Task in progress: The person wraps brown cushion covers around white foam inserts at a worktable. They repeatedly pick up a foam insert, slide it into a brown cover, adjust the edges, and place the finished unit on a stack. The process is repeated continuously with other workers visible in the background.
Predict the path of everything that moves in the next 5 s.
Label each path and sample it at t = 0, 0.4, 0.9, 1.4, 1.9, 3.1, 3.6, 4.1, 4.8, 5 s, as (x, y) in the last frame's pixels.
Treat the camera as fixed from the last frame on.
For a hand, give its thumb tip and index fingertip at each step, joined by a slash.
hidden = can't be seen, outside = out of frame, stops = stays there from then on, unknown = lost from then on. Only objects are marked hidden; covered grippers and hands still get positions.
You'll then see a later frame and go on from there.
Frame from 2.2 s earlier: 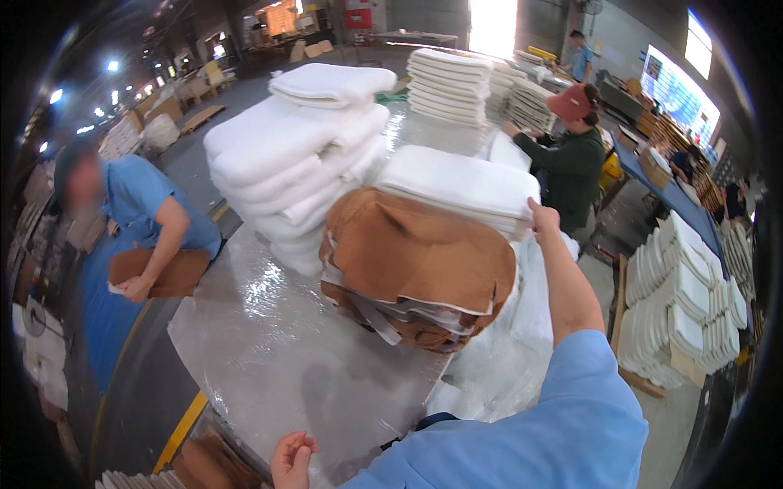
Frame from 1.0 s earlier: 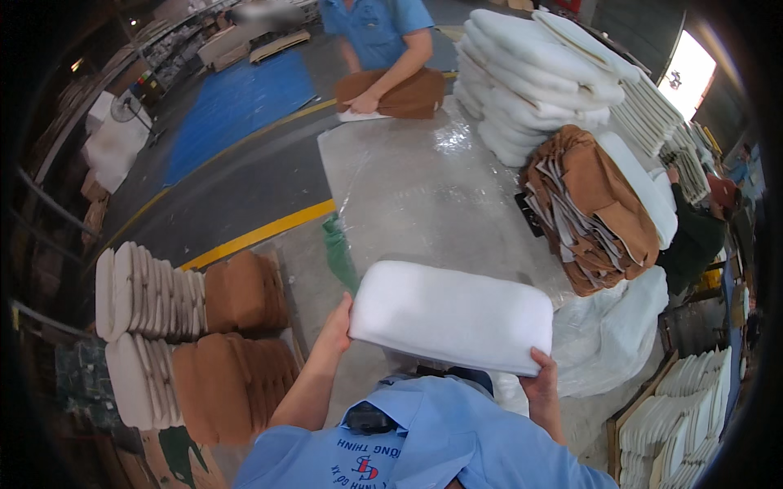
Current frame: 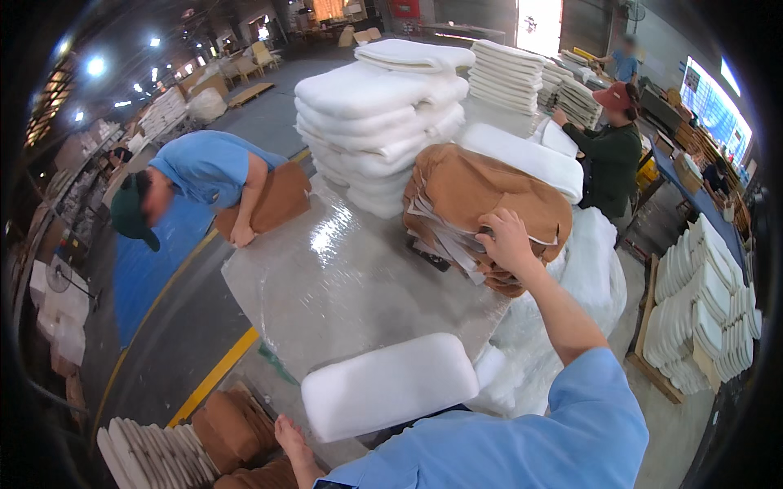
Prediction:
white foam insert: (389, 385) (390, 388) (388, 388) (373, 373) (382, 411) (363, 428) stops
brown cushion cover: (492, 196) (503, 191) (511, 176) (451, 164) (385, 268) (374, 323) (324, 310) (357, 318) (362, 337) (392, 317)
left hand: (281, 414)/(283, 414) (289, 394)/(290, 393) (317, 381)/(315, 383) (314, 388)/(295, 377) (334, 460)/(320, 442) (318, 470)/(309, 437) (321, 374)/(311, 369) (281, 340)/(279, 342) (307, 373)/(320, 337) (295, 381)/(322, 341)
right hand: (477, 242)/(481, 224) (451, 203)/(454, 198) (540, 140)/(529, 137) (459, 64)/(446, 77) (451, 264)/(449, 275) (335, 311)/(327, 300) (324, 286)/(316, 281) (379, 274)/(375, 263) (402, 307)/(397, 297) (442, 297)/(437, 287)

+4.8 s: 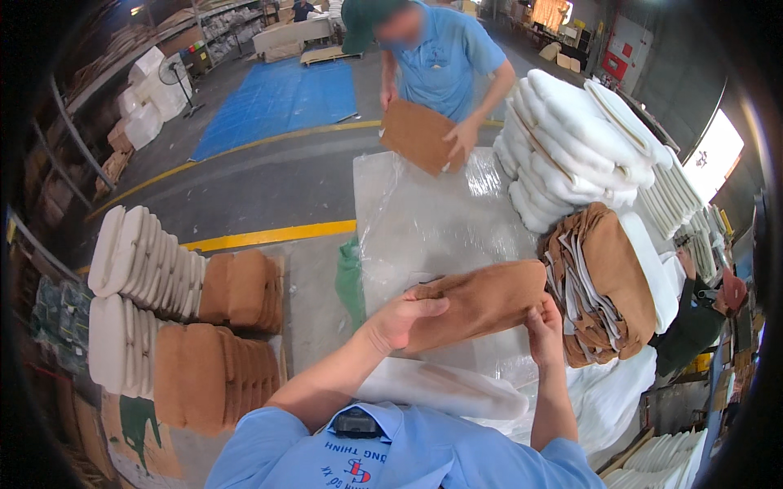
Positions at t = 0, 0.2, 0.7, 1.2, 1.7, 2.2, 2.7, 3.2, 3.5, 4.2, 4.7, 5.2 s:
brown cushion cover: (471, 306) (504, 310) (474, 361) (428, 375) (422, 382) (408, 369) (409, 358) (409, 357) (408, 358) (431, 364) (422, 376) (412, 391)
left hand: (449, 304)/(470, 282) (445, 304)/(477, 287) (405, 343)/(427, 348) (354, 349)/(376, 360) (352, 382)/(365, 376) (333, 363)/(344, 360) (343, 356)/(354, 354) (351, 354)/(360, 350) (345, 370)/(339, 358) (369, 378)/(368, 355) (360, 371)/(364, 355) (332, 355)/(343, 356)
right hand: (529, 308)/(529, 297) (566, 324)/(567, 314) (436, 287)/(424, 290) (372, 366)/(377, 366) (358, 372)/(366, 379) (344, 361)/(351, 360) (354, 351)/(351, 350) (354, 346)/(351, 345) (355, 346)/(351, 346) (497, 393)/(473, 343) (516, 378)/(512, 365) (482, 432)/(480, 425)

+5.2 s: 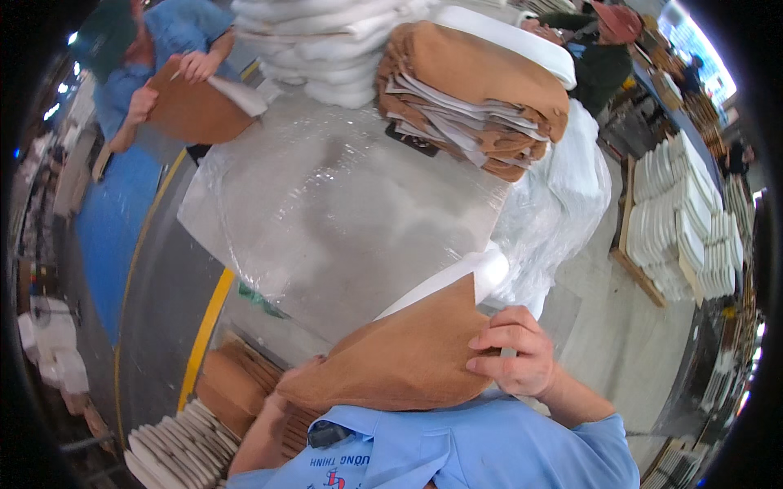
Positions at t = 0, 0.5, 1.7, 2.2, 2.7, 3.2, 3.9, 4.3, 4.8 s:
brown cushion cover: (398, 357) (434, 359) (408, 373) (409, 351) (415, 348) (417, 347) (411, 354) (421, 347) (415, 348)
left hand: (323, 380)/(331, 370) (455, 304)/(472, 304) (455, 327)/(442, 330) (462, 322)/(448, 328) (464, 326)/(456, 320) (473, 319)/(453, 320) (462, 331)/(448, 330) (467, 319)/(465, 316) (458, 327)/(448, 312)
right hand: (484, 360)/(472, 365) (481, 381)/(474, 377) (479, 365)/(478, 334) (443, 346)/(456, 345) (454, 335)/(466, 320) (455, 333)/(456, 333) (450, 345)/(457, 340) (457, 331)/(456, 328) (462, 332)/(458, 328)

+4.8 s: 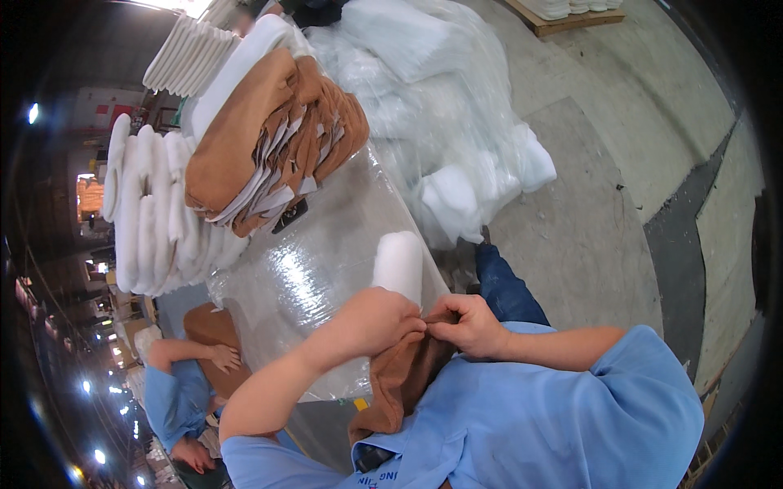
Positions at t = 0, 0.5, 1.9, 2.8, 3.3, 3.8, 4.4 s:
white foam insert: (399, 265) (404, 261) (449, 253) (443, 270) (430, 267) (431, 278) (451, 259)
brown cushion cover: (399, 381) (392, 355) (433, 316) (414, 323) (410, 308) (416, 317) (435, 333)
left hand: (420, 331)/(404, 325) (410, 295)/(395, 286) (444, 248)/(442, 260) (422, 268)/(423, 269) (417, 268)/(416, 265) (409, 284)/(413, 282) (401, 291)/(399, 292)
right hand: (430, 328)/(428, 325) (419, 299)/(423, 287) (454, 244)/(444, 259) (449, 246)/(441, 269) (438, 254)/(431, 255) (437, 245)/(443, 246) (415, 240)/(414, 231)

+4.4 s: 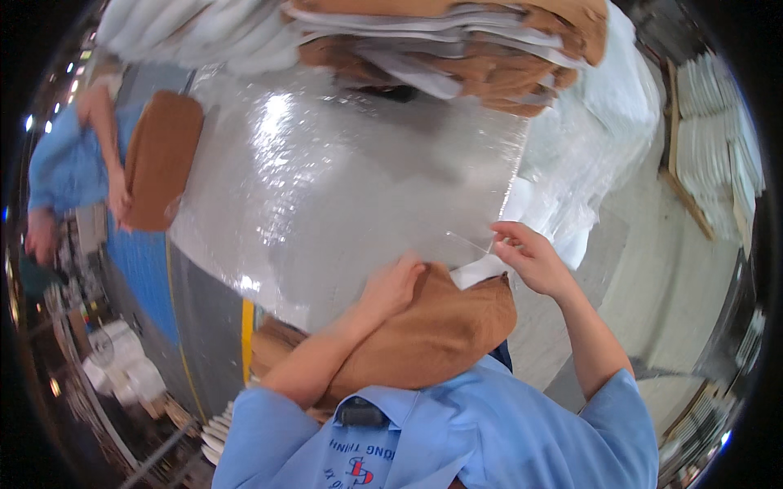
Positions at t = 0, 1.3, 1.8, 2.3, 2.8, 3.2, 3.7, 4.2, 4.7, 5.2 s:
white foam insert: (477, 273) (275, 207) (398, 212) (501, 222) (497, 248) (492, 247) (510, 255) (513, 247) (506, 261) (506, 260)
brown cushion cover: (422, 336) (403, 279) (443, 296) (432, 301) (484, 328) (487, 326) (508, 333) (493, 325) (499, 335) (522, 325)
left hand: (423, 270)/(416, 265) (370, 291)/(354, 255) (447, 268)/(432, 250) (431, 266)/(441, 269) (457, 275)/(457, 276) (464, 271)/(461, 273) (492, 278)/(488, 277) (483, 256)/(476, 257) (500, 268)/(498, 267) (512, 307)/(512, 291)
right hand: (490, 252)/(489, 235) (398, 230)/(393, 234) (481, 286)/(457, 267) (515, 265)/(493, 251) (520, 291)/(511, 282) (524, 277)/(497, 280) (542, 268)/(497, 272) (524, 262)/(492, 257) (505, 288)/(490, 284) (542, 252)/(531, 252)

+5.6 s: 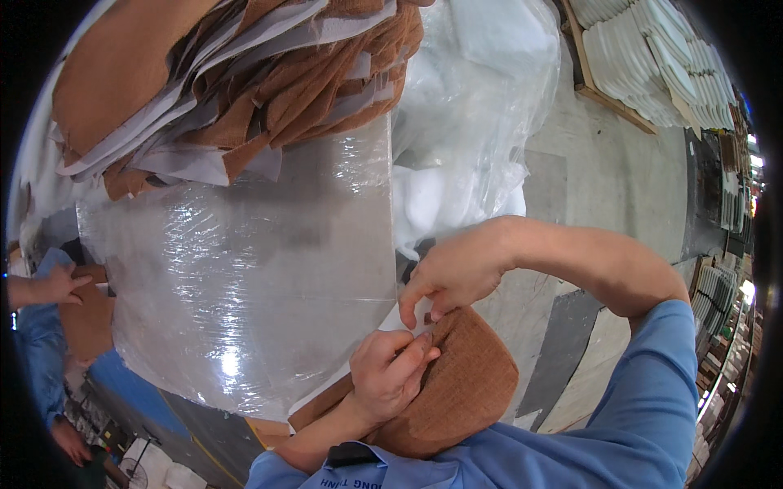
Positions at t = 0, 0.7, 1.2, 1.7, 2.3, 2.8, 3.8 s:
white foam insert: (398, 320) (403, 318) (408, 315) (433, 277) (430, 273) (432, 273) (444, 271)
brown cushion cover: (455, 385) (454, 382) (452, 384) (435, 375) (431, 368) (427, 371) (409, 360)
left hand: (434, 352)/(429, 339) (433, 344)/(426, 333) (426, 337)/(419, 328) (402, 292)/(400, 297) (405, 283)/(404, 290) (420, 263)/(418, 273) (441, 256)/(431, 265)
right hand: (436, 323)/(427, 324) (434, 318)/(434, 316) (432, 308)/(419, 295) (459, 267)/(460, 265) (431, 334)/(426, 334) (427, 340)/(421, 339) (420, 318)/(411, 316)

